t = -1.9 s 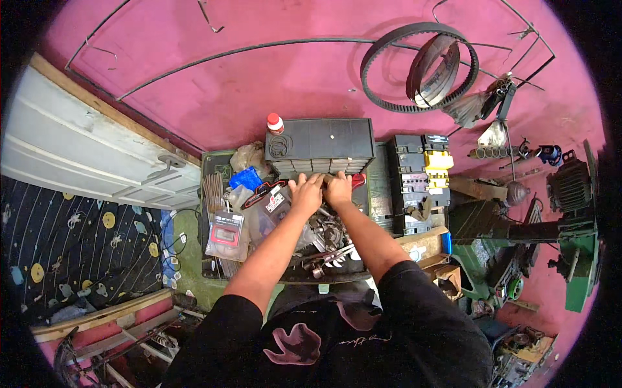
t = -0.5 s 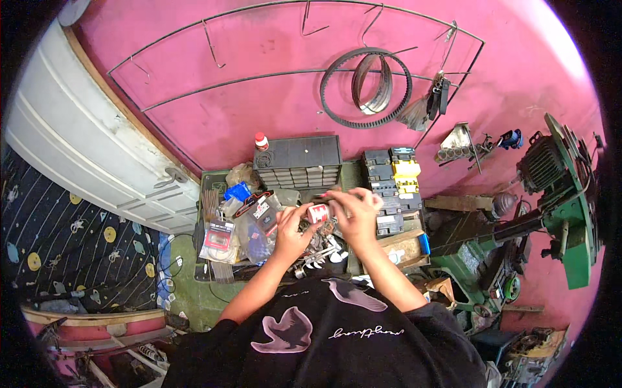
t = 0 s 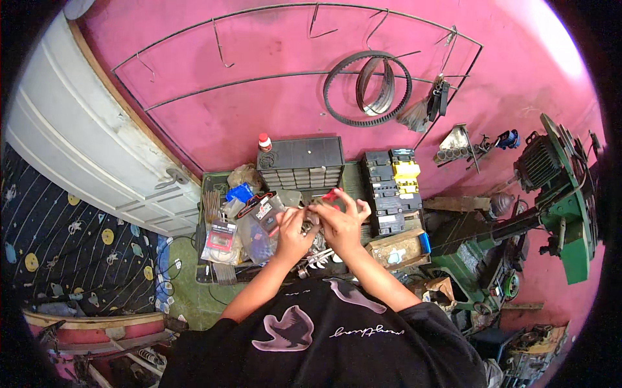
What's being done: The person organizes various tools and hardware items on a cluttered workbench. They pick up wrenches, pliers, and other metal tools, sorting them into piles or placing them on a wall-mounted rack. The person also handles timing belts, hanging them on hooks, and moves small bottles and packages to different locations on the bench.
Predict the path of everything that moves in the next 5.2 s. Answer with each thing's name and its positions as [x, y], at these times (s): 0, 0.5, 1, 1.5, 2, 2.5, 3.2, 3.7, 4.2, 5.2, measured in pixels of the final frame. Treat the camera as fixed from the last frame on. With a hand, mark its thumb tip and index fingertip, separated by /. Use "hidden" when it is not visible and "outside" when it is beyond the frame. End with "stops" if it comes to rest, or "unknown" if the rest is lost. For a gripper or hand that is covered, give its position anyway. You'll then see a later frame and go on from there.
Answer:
small white bottle with red cap: [312, 214] [308, 208] [305, 202] [298, 184] [284, 142] [279, 142] stops
tall red plastic bottle: [330, 196] [330, 196] [330, 196] [330, 196] [330, 196] [330, 196] [330, 196] [335, 198] [327, 229] [316, 213]
small brown wiping rag: [315, 206] [321, 203] [391, 209] [394, 204] [394, 204] [394, 204] [394, 204] [394, 204] [394, 204] [306, 213]
left hand: [315, 224]/[309, 206] [318, 224]/[310, 208] [306, 213]/[291, 202] [301, 194]/[288, 189] [295, 164]/[281, 146] [296, 168]/[280, 148] [288, 189]/[281, 171] [327, 206]/[322, 201] [321, 239]/[320, 237] [312, 229]/[310, 222]
right hand: [320, 219]/[311, 212] [327, 226]/[317, 220] [384, 213]/[387, 205] [301, 190]/[302, 177] [289, 149]/[290, 136] [287, 150]/[285, 135] [319, 169]/[318, 157] [325, 200]/[337, 206] [350, 225]/[353, 222] [323, 223]/[316, 215]

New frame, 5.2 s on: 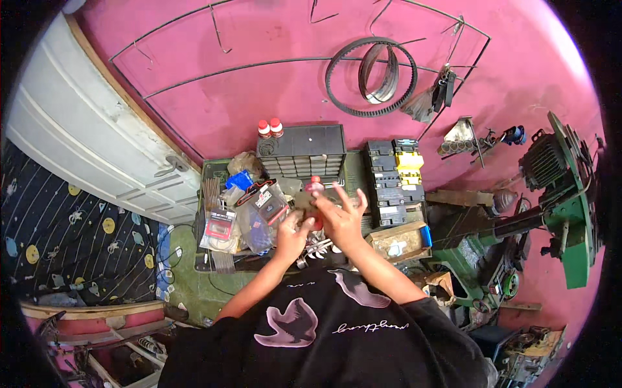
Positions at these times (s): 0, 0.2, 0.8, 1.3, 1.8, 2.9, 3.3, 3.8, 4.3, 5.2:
tall red plastic bottle: [316, 202] [310, 196] [304, 193] [307, 201] [308, 210] [301, 204] [303, 207] [302, 197] [294, 133] [287, 120]
small brown wiping rag: [305, 202] [301, 203] [303, 195] [303, 192] [305, 194] [313, 215] [387, 198] stops
left hand: [311, 218]/[309, 211] [306, 213]/[305, 205] [304, 210]/[310, 202] [301, 214]/[310, 205] [295, 213]/[310, 205] [293, 211]/[303, 202] [295, 210]/[301, 203] [301, 203]/[296, 194] [297, 148]/[289, 140] [293, 176]/[284, 157]
right hand: [323, 212]/[315, 203] [321, 213]/[312, 206] [327, 198]/[318, 192] [321, 202]/[315, 195] [324, 204]/[315, 198] [327, 221]/[322, 217] [386, 205]/[386, 197] [326, 213]/[327, 186] [303, 142]/[303, 134] [310, 161]/[311, 147]

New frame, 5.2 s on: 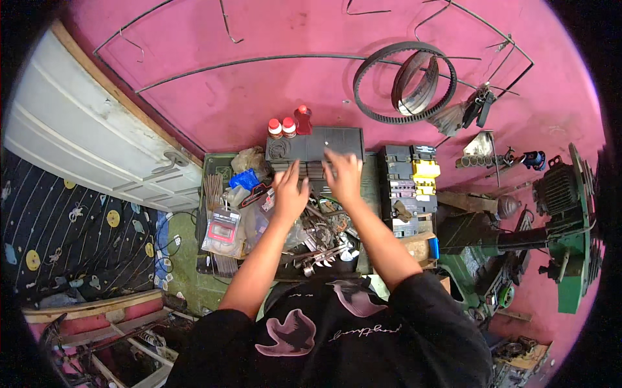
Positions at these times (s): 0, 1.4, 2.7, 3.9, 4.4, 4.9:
chrome socket tool: hidden [325, 233] [512, 162] [509, 161] [515, 161] [515, 161]
left hand: [306, 181]/[297, 160] [318, 217]/[319, 222] [513, 172]/[517, 155] [502, 162]/[503, 156] [450, 221]/[458, 204] [315, 248]/[309, 229]
right hand: [326, 166]/[329, 151] [335, 244]/[336, 248] [506, 170]/[507, 162] [510, 167]/[512, 162] [463, 222]/[471, 212] [368, 244]/[365, 235]

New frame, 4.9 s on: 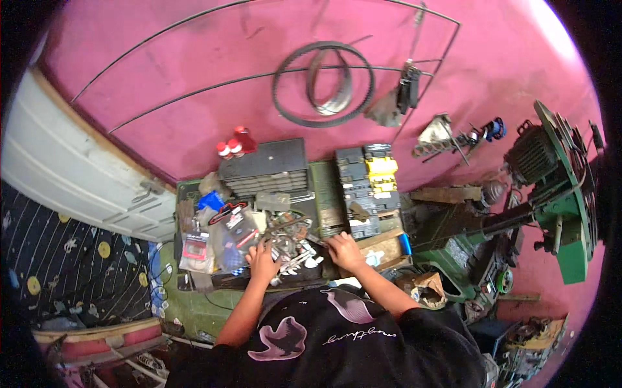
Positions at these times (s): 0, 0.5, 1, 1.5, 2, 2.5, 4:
green-handled tool: hidden [302, 216] [302, 212] [408, 205] [447, 156] stops
left hand: [281, 258]/[273, 241] [272, 262]/[266, 246] [293, 205]/[294, 212] [405, 199]/[401, 187] [450, 146]/[440, 140] [452, 148]/[448, 138] [271, 276]/[261, 265]
right hand: [331, 248]/[326, 239] [299, 211]/[308, 214] [312, 226]/[316, 220] [411, 218]/[414, 210] [446, 167]/[449, 160] [443, 164]/[446, 157] [338, 242]/[335, 235]

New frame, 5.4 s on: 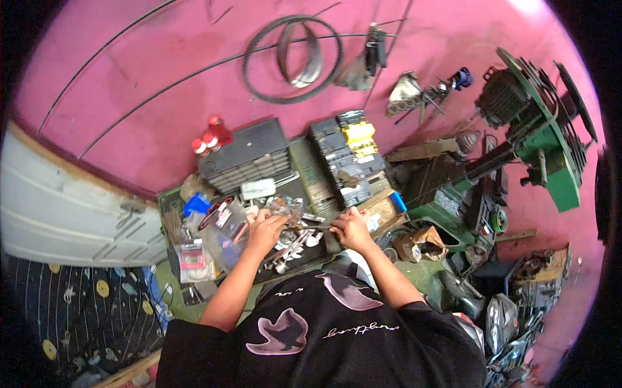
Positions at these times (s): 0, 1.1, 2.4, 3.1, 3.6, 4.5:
long rusty metal tool: [311, 226] [425, 106] [433, 91] stops
left hand: [285, 228]/[289, 216] [404, 82]/[416, 77] [431, 89]/[437, 77] [424, 98]/[418, 86] [380, 168]/[373, 149] [284, 274]/[270, 257]
right hand: [332, 230]/[334, 225] [438, 127]/[435, 122] [431, 107]/[434, 95] [421, 159]/[420, 153] [394, 172]/[391, 165] [309, 243]/[302, 235]

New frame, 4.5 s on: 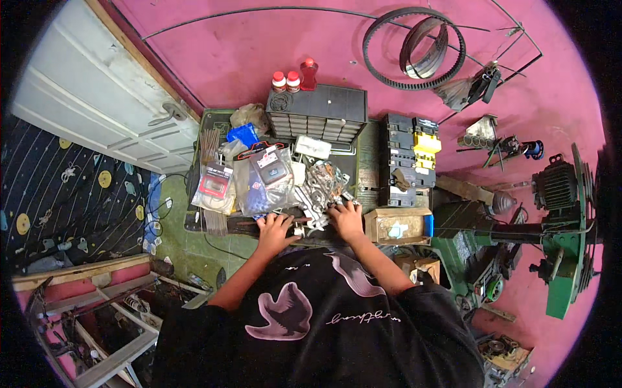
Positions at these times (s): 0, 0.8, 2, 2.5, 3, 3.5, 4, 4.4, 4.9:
dark metal pliers: [301, 221] [289, 209] [484, 181] [529, 150] [530, 158] stops
left hand: [298, 239]/[292, 217] [282, 219]/[284, 210] [483, 181]/[491, 174] [538, 151]/[539, 145] [531, 160]/[532, 158] [522, 155]/[524, 154] [501, 169]/[513, 155] [331, 224]/[332, 208] [293, 230]/[297, 219]
right hand: [333, 220]/[331, 209] [306, 215]/[300, 201] [467, 193]/[476, 184] [508, 149]/[512, 142] [503, 153]/[508, 148] [508, 153]/[508, 155] [499, 164]/[508, 159] [391, 241]/[395, 232] [381, 242]/[383, 239]

